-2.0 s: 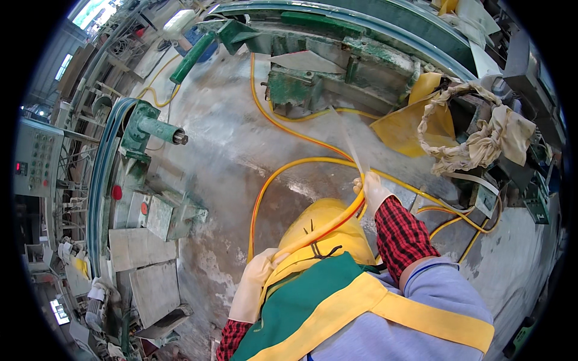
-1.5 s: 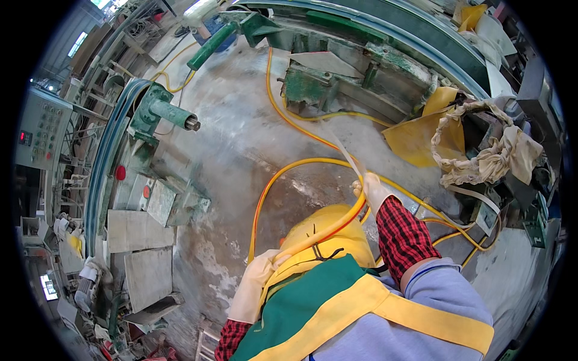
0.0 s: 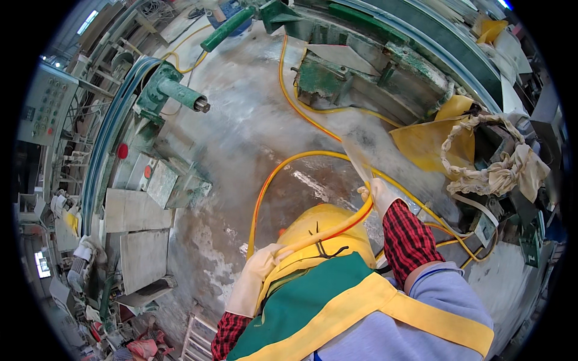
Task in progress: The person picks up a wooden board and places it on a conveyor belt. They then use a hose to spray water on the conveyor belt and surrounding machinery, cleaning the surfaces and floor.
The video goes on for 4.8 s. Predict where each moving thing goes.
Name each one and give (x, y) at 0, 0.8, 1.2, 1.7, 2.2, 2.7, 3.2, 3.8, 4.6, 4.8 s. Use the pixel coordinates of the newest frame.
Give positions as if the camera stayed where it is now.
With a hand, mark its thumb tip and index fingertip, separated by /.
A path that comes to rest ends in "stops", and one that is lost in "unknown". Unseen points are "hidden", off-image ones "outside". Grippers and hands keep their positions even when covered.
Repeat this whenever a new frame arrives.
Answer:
yellow hose with red stripe: (332, 232) (339, 237) (338, 244) (322, 248) (330, 263) (290, 276) (284, 264) (264, 232) (250, 202) (249, 200)
left hand: (282, 254)/(288, 249) (295, 255)/(295, 250) (287, 262)/(293, 257) (282, 275)/(285, 270) (286, 280)/(280, 264) (251, 294)/(243, 279) (248, 298)/(255, 290) (242, 275)/(249, 270) (240, 248)/(244, 244) (238, 247)/(243, 244)
right hand: (370, 182)/(365, 182) (383, 187)/(378, 191) (380, 197)/(374, 202) (343, 186)/(339, 196) (379, 217)/(371, 221) (313, 220)/(309, 232) (279, 194)/(279, 208) (244, 167)/(246, 181) (228, 153)/(230, 161) (227, 150)/(229, 159)

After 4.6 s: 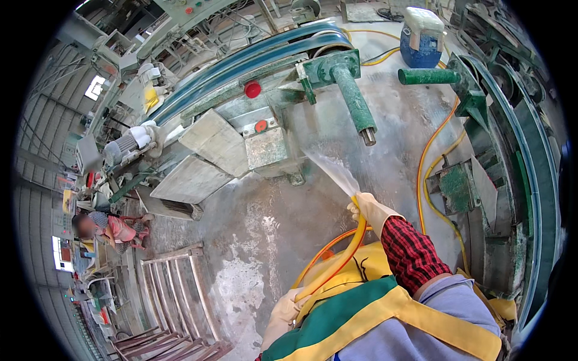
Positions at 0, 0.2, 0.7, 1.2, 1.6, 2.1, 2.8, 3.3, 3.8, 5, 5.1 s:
yellow hose with red stripe: (344, 258) (345, 258) (335, 259) (347, 277) (353, 301) (328, 323) (297, 330) outside outside outside outside
left hand: (311, 295)/(312, 288) (310, 293)/(311, 287) (306, 297)/(307, 292) (309, 307)/(313, 302) (313, 325)/(319, 317) (293, 344)/(296, 334) (257, 328)/(261, 326) (236, 338)/(236, 339) (225, 349)/(227, 351) stops
right hand: (357, 193)/(352, 200) (360, 193)/(354, 199) (352, 184)/(346, 193) (370, 220)/(365, 225) (370, 246)/(367, 253) (345, 259)/(337, 272) (357, 300)/(347, 301) outside/(310, 359) (289, 360)/outside (283, 335)/(279, 338) (281, 333)/(277, 336)

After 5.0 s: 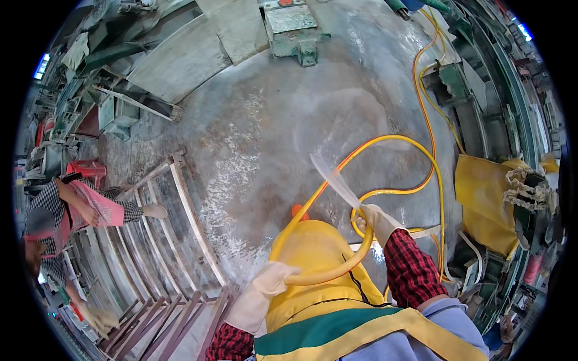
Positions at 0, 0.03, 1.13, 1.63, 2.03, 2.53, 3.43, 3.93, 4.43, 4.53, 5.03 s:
yellow hose with red stripe: (341, 270) (339, 268) (371, 241) (357, 226) (338, 211) (301, 209) (312, 178) (325, 181) (340, 191) (335, 184) (326, 180)
left hand: (288, 280)/(298, 273) (285, 280)/(295, 272) (335, 278)/(338, 266) (335, 269)/(336, 256) (306, 256)/(310, 244) (270, 256)/(268, 238) (282, 234)/(282, 219) (317, 246)/(313, 236) unknown
right hand: (362, 208)/(359, 214) (357, 206)/(355, 212) (347, 178)/(349, 187) (323, 165)/(323, 175) (317, 134)/(314, 152) (279, 139)/(281, 149) (301, 97)/(297, 114) (285, 114)/(286, 132) (279, 139)/(285, 149) (277, 137)/(283, 147) (261, 117)/(265, 131)

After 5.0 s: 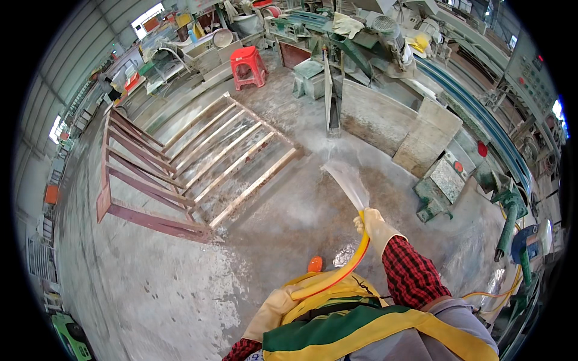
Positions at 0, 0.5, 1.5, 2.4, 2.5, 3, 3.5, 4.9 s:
yellow hose with red stripe: (342, 273) (344, 269) (340, 263) (328, 250) (326, 247) (325, 238) (314, 208) (315, 196)
right hand: (367, 208)/(358, 215) (366, 202)/(358, 209) (356, 190)/(346, 203) (338, 175)/(328, 188) (335, 173)/(326, 186) (349, 171)/(338, 180) (324, 147)/(318, 157) (327, 142)/(316, 149)

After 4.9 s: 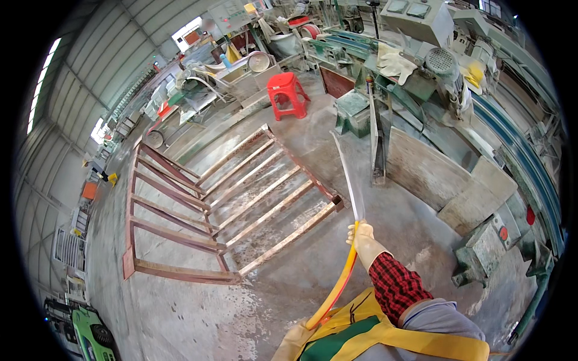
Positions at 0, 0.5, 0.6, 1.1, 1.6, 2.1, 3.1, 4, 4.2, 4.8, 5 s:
yellow hose with red stripe: (340, 284) (330, 283) (332, 282) (328, 280) (330, 274) (332, 270) (335, 278) (336, 300) (337, 302) stops
left hand: (319, 325)/(323, 323) (310, 327)/(307, 324) (310, 325)/(309, 324) (310, 325)/(309, 323) (314, 320)/(310, 319) (314, 317)/(313, 316) (312, 324)/(312, 323) (308, 337)/(309, 331) (312, 339)/(312, 336) stops
right hand: (363, 219)/(350, 228) (352, 219)/(342, 226) (353, 218)/(343, 226) (348, 215)/(337, 223) (347, 208)/(336, 218) (350, 205)/(338, 213) (357, 215)/(344, 224) (359, 233)/(348, 242) (360, 236)/(350, 245) stops

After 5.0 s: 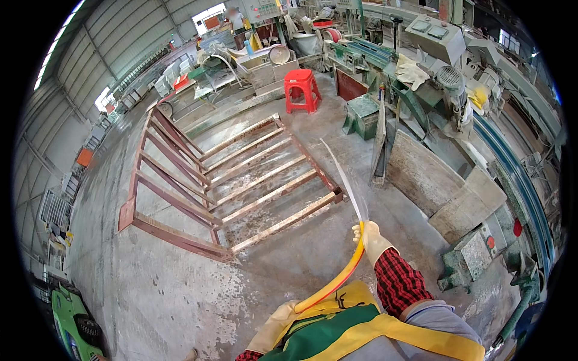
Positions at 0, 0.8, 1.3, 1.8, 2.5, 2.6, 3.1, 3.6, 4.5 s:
yellow hose with red stripe: (340, 278) (339, 268) (345, 294) (338, 311) (346, 319) (354, 320) (366, 327) (373, 351) outside
left hand: (308, 312)/(312, 307) (310, 309)/(312, 304) (309, 314)/(315, 311) (298, 324)/(302, 320) (299, 328)/(305, 325) (304, 332)/(310, 329) (328, 348)/(328, 342) (344, 348)/(346, 344) (392, 353)/(395, 352)
right hand: (365, 220)/(356, 226) (368, 206)/(356, 213) (379, 242)/(372, 245) (386, 259)/(375, 264) (398, 272)/(383, 277) (402, 271)/(387, 277) (407, 277)/(397, 280) (415, 335)/(412, 333) outside/(447, 359)

